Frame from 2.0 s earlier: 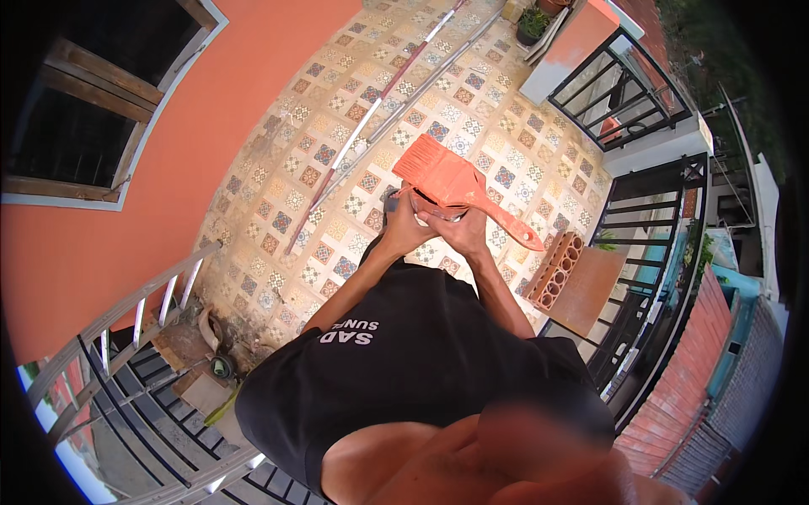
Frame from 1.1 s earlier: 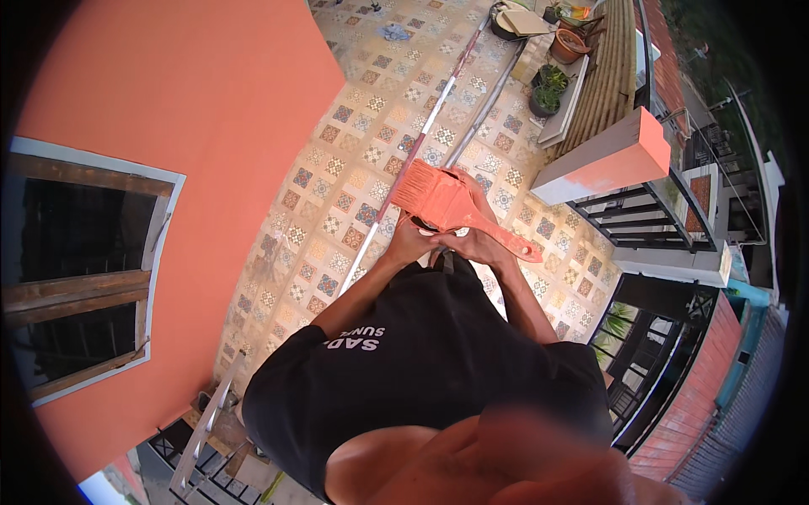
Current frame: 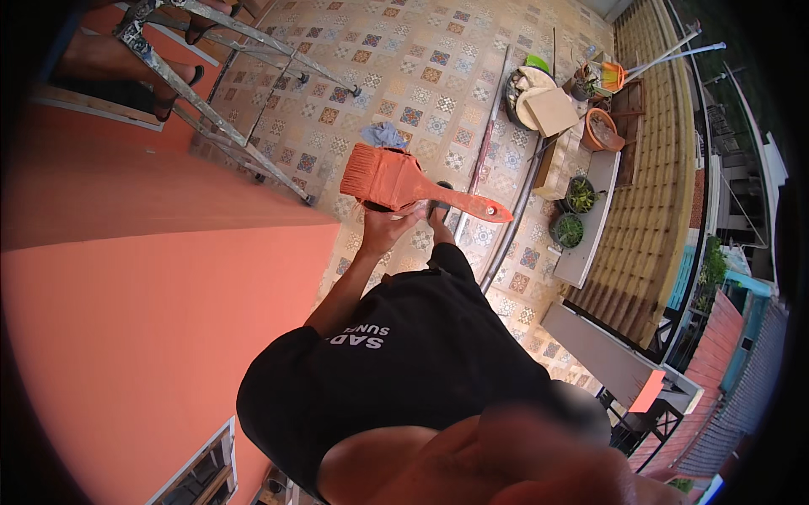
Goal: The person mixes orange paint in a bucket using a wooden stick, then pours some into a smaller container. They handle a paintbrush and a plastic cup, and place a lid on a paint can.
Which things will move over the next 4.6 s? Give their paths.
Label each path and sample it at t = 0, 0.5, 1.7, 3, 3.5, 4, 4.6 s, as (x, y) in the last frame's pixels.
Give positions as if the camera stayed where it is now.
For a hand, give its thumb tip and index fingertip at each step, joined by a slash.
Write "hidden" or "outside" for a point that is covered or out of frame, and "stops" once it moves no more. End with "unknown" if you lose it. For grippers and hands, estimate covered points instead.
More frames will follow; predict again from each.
orange paint-covered paintbrush: (415, 187) (421, 12) outside outside outside outside outside
small orange paint-coated cup: (387, 197) outside outside outside outside stops
left hand: (418, 213)/(411, 192) (428, 27)/(419, 18) outside outside outside outside outside
right hand: (490, 313)/(493, 311) (524, 64)/(525, 64) outside outside outside outside outside

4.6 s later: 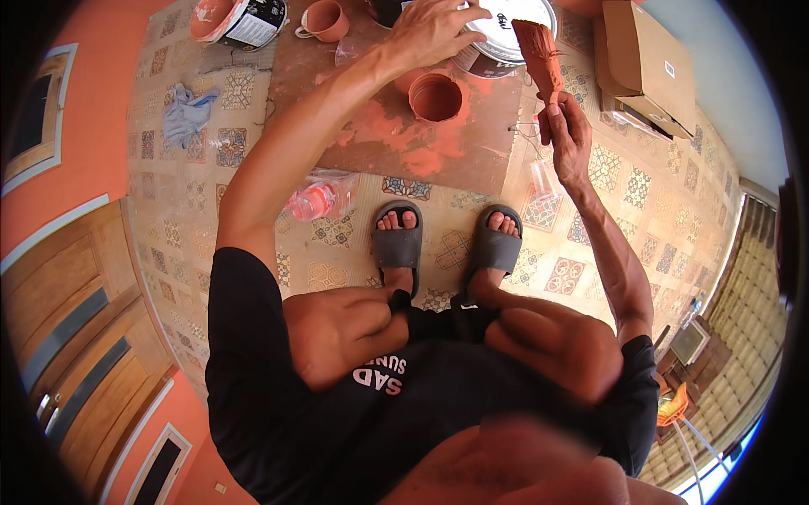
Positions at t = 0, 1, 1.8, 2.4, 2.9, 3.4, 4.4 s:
orange paint-covered paintbrush: (544, 66) (595, 71) (573, 48) (560, 46) (532, 42) (493, 75) (390, 143)
white paint bucket lid: (508, 23) outside (445, 2) outside (370, 63) (369, 96) (366, 123)
left hand: (471, 33)/(481, 17) outside outside (443, 0)/outside (325, 54)/(324, 53) (324, 79)/(331, 80) (278, 56)/(285, 57)
right hand: (551, 101)/(538, 97) (592, 103)/(579, 99) (585, 78)/(585, 69) (574, 79)/(574, 72) (551, 80)/(550, 68) (518, 106)/(517, 95) (417, 164)/(418, 146)

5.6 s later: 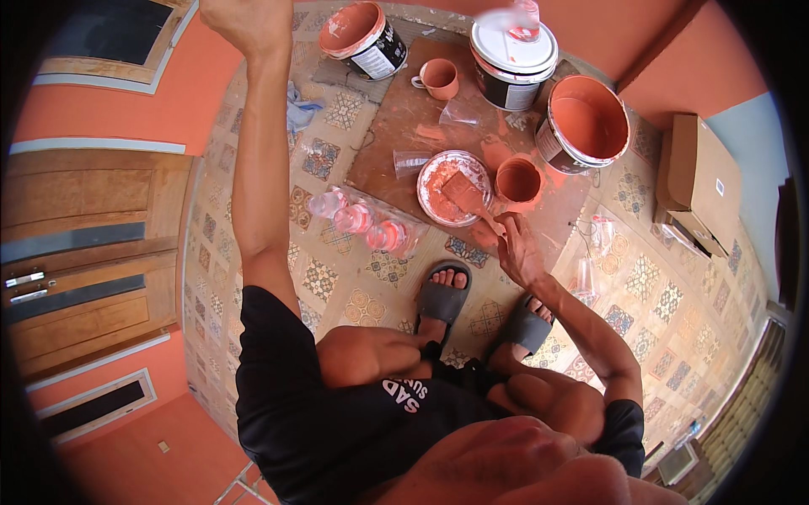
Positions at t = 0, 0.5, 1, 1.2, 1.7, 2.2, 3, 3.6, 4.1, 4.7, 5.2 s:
orange paint-covered paintbrush: (470, 199) (484, 213) stops
long bamboo stirring stick: hidden (690, 167) (713, 164) (701, 157) (677, 140) (664, 136) (636, 144) (633, 135) (652, 143) (658, 148) (659, 141)
bucket of orange paint: (583, 125) (583, 125) (583, 125) (583, 125) (583, 125) (583, 125) (584, 153) (583, 153) (584, 153) (584, 149) (586, 145)
left hand: outside (679, 163)/(697, 153) (643, 165)/(640, 148) (538, 107)/(532, 107) (556, 116)/(550, 99) (556, 123)/(554, 102) (551, 144)/(550, 123) (550, 145)/(542, 119) (553, 148)/(542, 119) (550, 153)/(540, 124) (547, 160)/(539, 129)
right hand: (505, 238)/(500, 215) (591, 151)/(634, 114) (711, 151)/(712, 148) (698, 145)/(700, 145) (644, 126)/(646, 125) (624, 135)/(626, 136) (614, 141)/(619, 145) (610, 134)/(617, 129) (620, 133)/(621, 133) (628, 141)/(632, 147) (636, 150)/(636, 154)

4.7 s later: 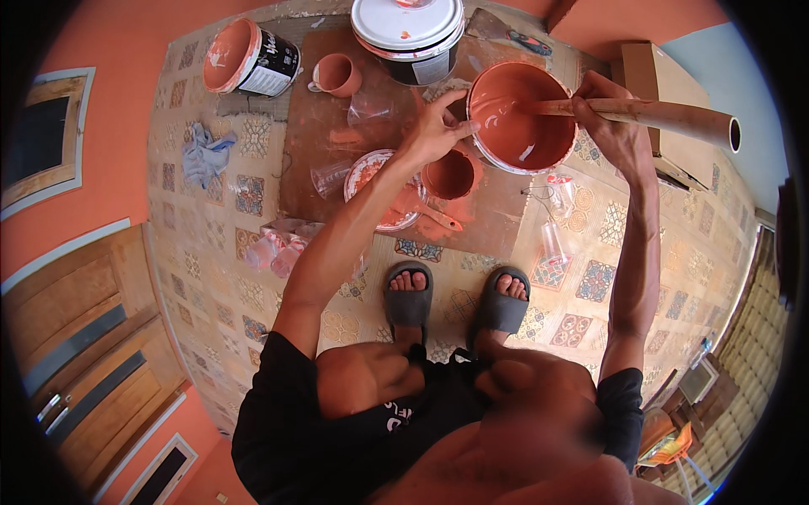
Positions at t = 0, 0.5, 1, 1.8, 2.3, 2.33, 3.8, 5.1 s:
long bamboo stirring stick: (613, 110) (621, 123) (606, 133) (603, 116) (583, 101) (575, 96) stops
right hand: (572, 99)/(578, 103) (583, 109)/(585, 112) (562, 118)/(568, 125) (556, 117)/(557, 115) (545, 112)/(548, 107) (543, 115)/(546, 111) (543, 99)/(543, 95) (555, 98)/(559, 100)

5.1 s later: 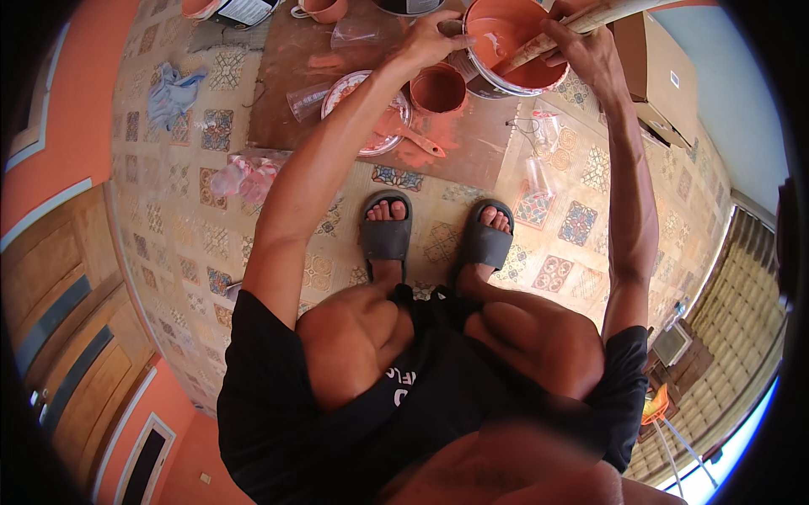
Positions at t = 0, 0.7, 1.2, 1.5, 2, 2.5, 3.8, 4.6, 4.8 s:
long bamboo stirring stick: (575, 24) (578, 19) (593, 34) (594, 35) (582, 20) (586, 23) (550, 14) (564, 14) (577, 9)
right hand: (553, 25)/(556, 27) (557, 15)/(560, 21) (560, 22)/(567, 27) (552, 18)/(559, 24) (543, 25)/(547, 27) (546, 14)/(548, 14) (535, 15)/(539, 11) (545, 8)/(549, 15) (546, 7)/(548, 6)

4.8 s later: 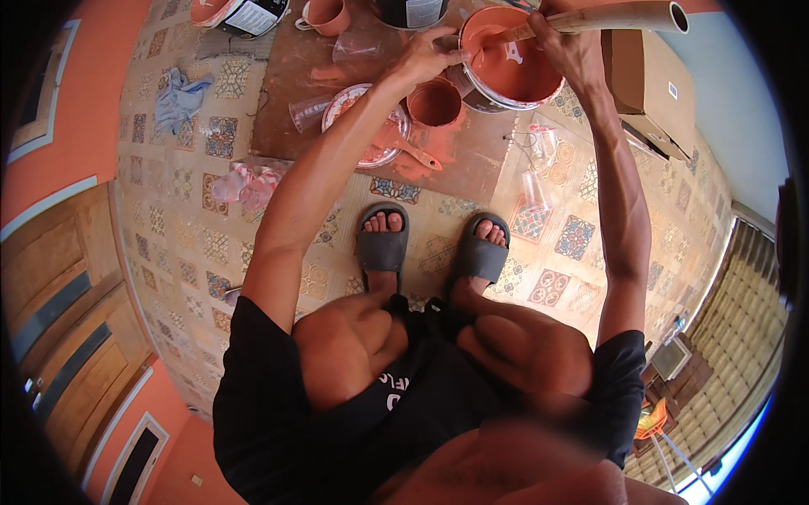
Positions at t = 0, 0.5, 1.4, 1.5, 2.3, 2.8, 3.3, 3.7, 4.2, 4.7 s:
long bamboo stirring stick: (571, 21) (569, 30) (590, 36) (586, 35) (593, 30) (585, 28) (542, 34) (550, 35) (543, 34) (583, 23)
right hand: (541, 21)/(543, 19) (542, 30)/(546, 30) (554, 24)/(556, 32) (548, 26)/(555, 34) (567, 10)/(563, 24) outside/(557, 18) outside/(531, 14) outside/(548, 5) outside/(536, 7) outside/(551, 5)

